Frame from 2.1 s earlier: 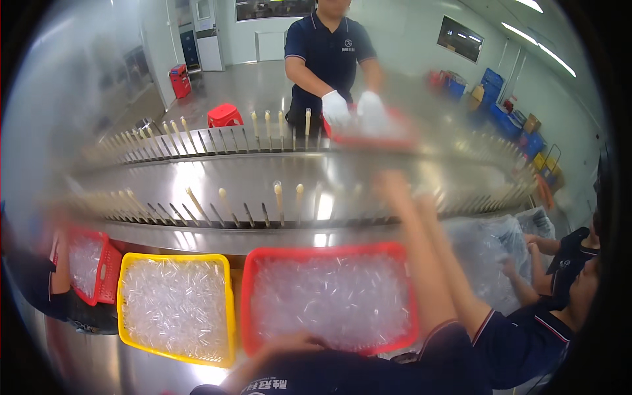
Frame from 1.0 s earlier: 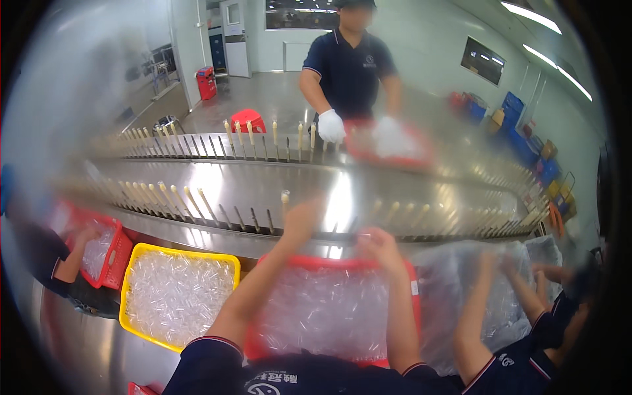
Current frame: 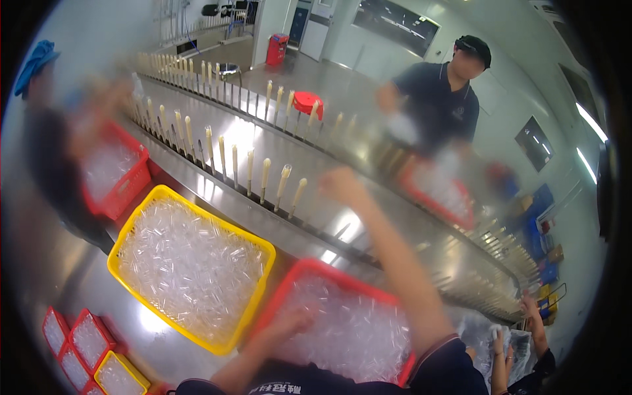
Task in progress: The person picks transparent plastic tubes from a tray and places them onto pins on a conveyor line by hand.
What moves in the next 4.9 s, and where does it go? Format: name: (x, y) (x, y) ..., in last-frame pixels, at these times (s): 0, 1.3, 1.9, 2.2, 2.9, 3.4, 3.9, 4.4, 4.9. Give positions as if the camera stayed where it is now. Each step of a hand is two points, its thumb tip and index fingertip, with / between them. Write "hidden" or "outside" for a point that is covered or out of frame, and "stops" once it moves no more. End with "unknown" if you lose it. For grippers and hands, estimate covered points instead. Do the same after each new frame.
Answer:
transparent plastic tube: (306, 316) (376, 229) hidden hidden hidden hidden hidden hidden hidden
transparent plastic tube: hidden (418, 269) (421, 260) (435, 272) hidden hidden hidden hidden hidden
transparent plastic tube: hidden hidden (350, 335) (363, 320) (452, 257) hidden hidden hidden hidden
transparent plastic tube: hidden hidden hidden hidden hidden (448, 297) (432, 289) (452, 272) hidden
left hand: (312, 311)/(314, 311) (369, 250)/(371, 235) (352, 339)/(354, 331) (370, 326)/(370, 317) (450, 270)/(450, 262) (460, 305)/(459, 296) (444, 296)/(445, 286) (464, 279)/(463, 272) (450, 325)/(448, 319)
right hand: (324, 192)/(323, 184) (420, 273)/(423, 266) (420, 257)/(426, 250) (436, 267)/(442, 262) (384, 338)/(387, 326) (386, 339)/(389, 326) (403, 347)/(403, 336) (408, 340)/(404, 334) (421, 340)/(420, 334)

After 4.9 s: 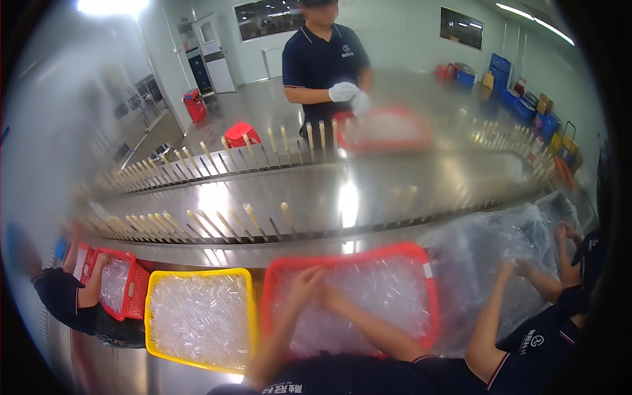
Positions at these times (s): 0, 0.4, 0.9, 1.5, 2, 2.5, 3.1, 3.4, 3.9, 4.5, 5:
transparent plastic tube: hidden (336, 291) (366, 285) (341, 219) (396, 177) hidden hidden hidden hidden hidden hidden
transparent plastic tube: hidden hidden (404, 258) (402, 265) (448, 179) (473, 172) hidden hidden hidden hidden hidden
transparent plastic tube: hidden hidden hidden hidden hidden (413, 248) (435, 227) (443, 177) (473, 167) hidden hidden
transparent plastic tube: hidden hidden hidden hidden hidden hidden (480, 228) (490, 217) (505, 196) (512, 155) hidden
transparent plastic tube: hidden hidden hidden hidden hidden hidden hidden hidden hidden (494, 216) (520, 194)
left hand: (318, 274)/(317, 266) (327, 287)/(338, 280) (359, 279)/(363, 277) (351, 217)/(340, 212) (399, 184)/(392, 173) (419, 248)/(412, 240) (441, 226)/(434, 218) (449, 174)/(439, 170) (475, 171)/(471, 164) (497, 214)/(493, 213) (522, 200)/(519, 193)
right hand: (317, 302)/(313, 295) (343, 296)/(334, 279) (410, 248)/(400, 248) (405, 257)/(397, 257) (445, 187)/(447, 182) (474, 176)/(475, 167) (482, 223)/(481, 218) (492, 211)/(487, 206) (506, 192)/(504, 190) (514, 159)/(512, 158) (533, 161)/(532, 159)

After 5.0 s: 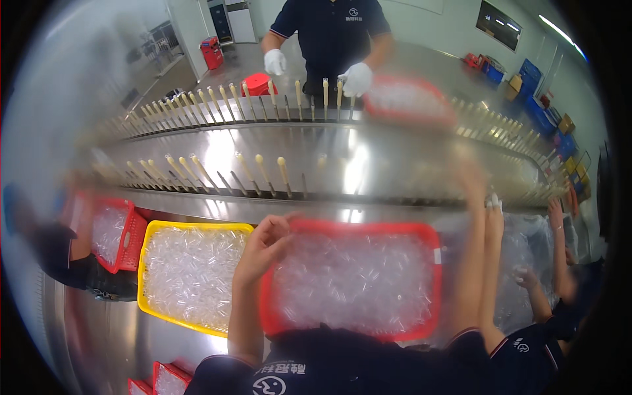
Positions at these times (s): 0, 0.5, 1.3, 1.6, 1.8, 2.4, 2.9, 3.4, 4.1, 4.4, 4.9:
transparent plastic tube: (284, 227) (316, 157) hidden hidden hidden hidden hidden hidden hidden hidden hidden
transparent plastic tube: hidden (395, 241) (443, 162) hidden hidden hidden hidden hidden hidden hidden hidden
transparent plastic tube: hidden hidden (378, 242) (423, 237) (415, 197) (453, 158) hidden hidden hidden hidden hidden
transparent plastic tube: hidden hidden hidden hidden (469, 227) (495, 194) (466, 143) hidden hidden hidden hidden
transparent plastic tube: hidden hidden hidden hidden hidden hidden (446, 243) (469, 204) (496, 141) hidden hidden
transparent plastic tube: hidden hidden hidden hidden hidden hidden hidden (508, 206) (533, 214) (542, 199) (521, 147)
left hand: (284, 239)/(283, 224) (321, 154)/(316, 145) (388, 249)/(386, 241) (426, 246)/(426, 238) (421, 204)/(419, 196) (462, 180)/(454, 160) (451, 246)/(449, 244) (469, 195)/(471, 196) (500, 150)/(496, 144) (515, 181)/(511, 172) (512, 220)/(508, 217)
right hand: (448, 172)/(449, 168) (393, 248)/(397, 236) (439, 164)/(444, 159) (473, 180)/(472, 178) (470, 219)/(469, 216) (495, 198)/(491, 187) (465, 153)/(465, 148) (509, 198)/(507, 199) (532, 214)/(531, 210) (540, 201)/(539, 195) (519, 150)/(519, 146)

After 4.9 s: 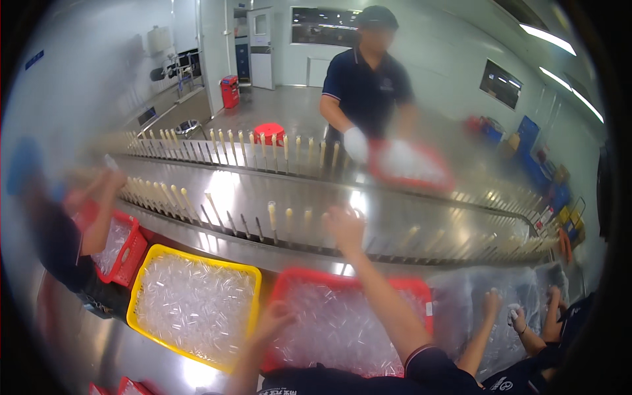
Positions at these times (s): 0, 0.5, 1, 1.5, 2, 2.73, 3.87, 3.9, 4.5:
transparent plastic tube: (336, 214) (384, 220) hidden hidden hidden hidden hidden hidden hidden
transparent plastic tube: (286, 313) (322, 297) (385, 265) (446, 223) hidden hidden hidden hidden hidden
transparent plastic tube: hidden hidden hidden hidden hidden (394, 319) (379, 213) (382, 217) hidden
transparent plastic tube: hidden hidden hidden hidden hidden (423, 318) (441, 295) (444, 298) (428, 218)
left hand: (292, 315)/(287, 308) (329, 303)/(324, 296) (386, 272)/(385, 259) (453, 227)/(451, 217) (409, 290)/(408, 283) (397, 320)/(396, 316) (388, 217)/(381, 214) (392, 215)/(384, 213) (384, 306)/(384, 304)
right hand: (328, 218)/(334, 213) (387, 215)/(390, 216) (415, 269)/(417, 260) (383, 322)/(380, 313) (395, 321)/(393, 309) (429, 310)/(417, 310) (447, 293)/(440, 286) (448, 293)/(442, 286) (428, 223)/(428, 219)

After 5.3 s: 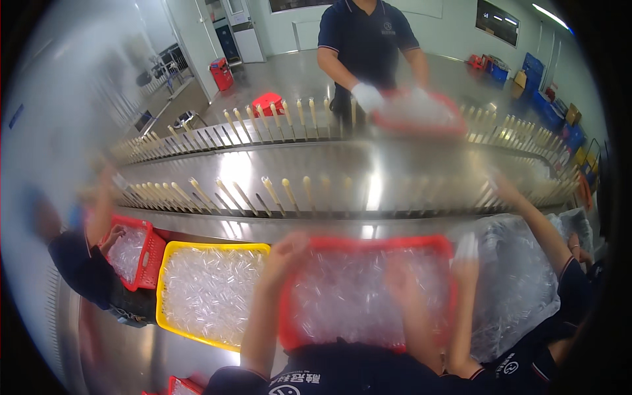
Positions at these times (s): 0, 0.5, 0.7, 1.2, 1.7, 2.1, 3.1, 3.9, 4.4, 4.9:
transparent plastic tube: (297, 243) (277, 177) (272, 180) hidden hidden hidden hidden hidden hidden hidden
transparent plastic tube: hidden hidden hidden (287, 263) (261, 260) (271, 194) hidden hidden hidden hidden
transparent plastic tube: hidden hidden hidden (276, 272) (233, 251) (212, 253) (219, 174) hidden hidden hidden
transparent plastic tube: hidden hidden hidden hidden hidden hidden (281, 262) (197, 188) (207, 192) hidden
left hand: (299, 245)/(299, 233) (282, 177)/(278, 173) (286, 182)/(282, 178) (277, 272)/(286, 269) (229, 249)/(237, 251) (209, 252)/(219, 252) (219, 186)/(217, 179) (197, 284)/(204, 285) (180, 278)/(185, 280) (149, 258)/(155, 253)
right hand: (395, 262)/(395, 254) (371, 282)/(376, 271) (366, 282)/(368, 271) (295, 267)/(296, 256) (257, 264)/(263, 252) (264, 201)/(270, 188) (277, 256)/(282, 247) (183, 187)/(189, 180) (198, 190)/(205, 185) (180, 255)/(183, 242)

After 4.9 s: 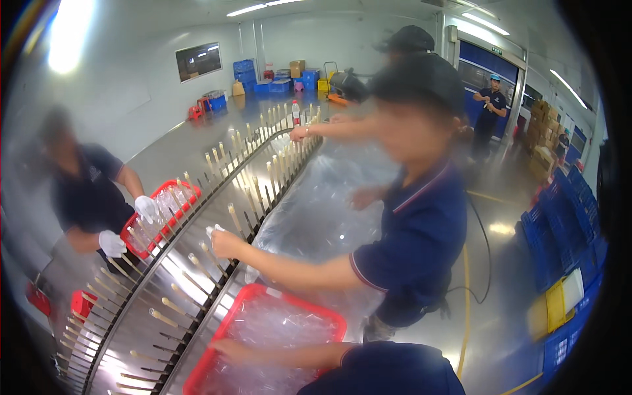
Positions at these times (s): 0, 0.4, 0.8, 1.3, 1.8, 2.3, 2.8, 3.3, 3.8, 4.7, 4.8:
transparent plastic tube: hidden (144, 384) (133, 365) (142, 315) hidden hidden hidden hidden hidden hidden hidden
transparent plastic tube: hidden hidden hidden hidden hidden hidden hidden outside (139, 356) hidden hidden
transparent plastic tube: hidden hidden hidden hidden hidden hidden hidden hidden (207, 388) (166, 298) (165, 292)
left hand: (219, 392)/(213, 387) (154, 383)/(145, 375) (145, 366)/(136, 357) (155, 323)/(151, 317) (207, 382)/(211, 375) (203, 387)/(207, 380) (196, 393)/(199, 388) outside (138, 363)/(134, 358) (209, 390)/(210, 386) outside
right hand: (223, 354)/(211, 343) (228, 379)/(219, 373) outside outside/(203, 388) (222, 385)/(208, 374) outside/(205, 388) (207, 385)/(204, 380) outside (202, 392)/(199, 387) (169, 307)/(166, 303) (171, 305)/(168, 301)

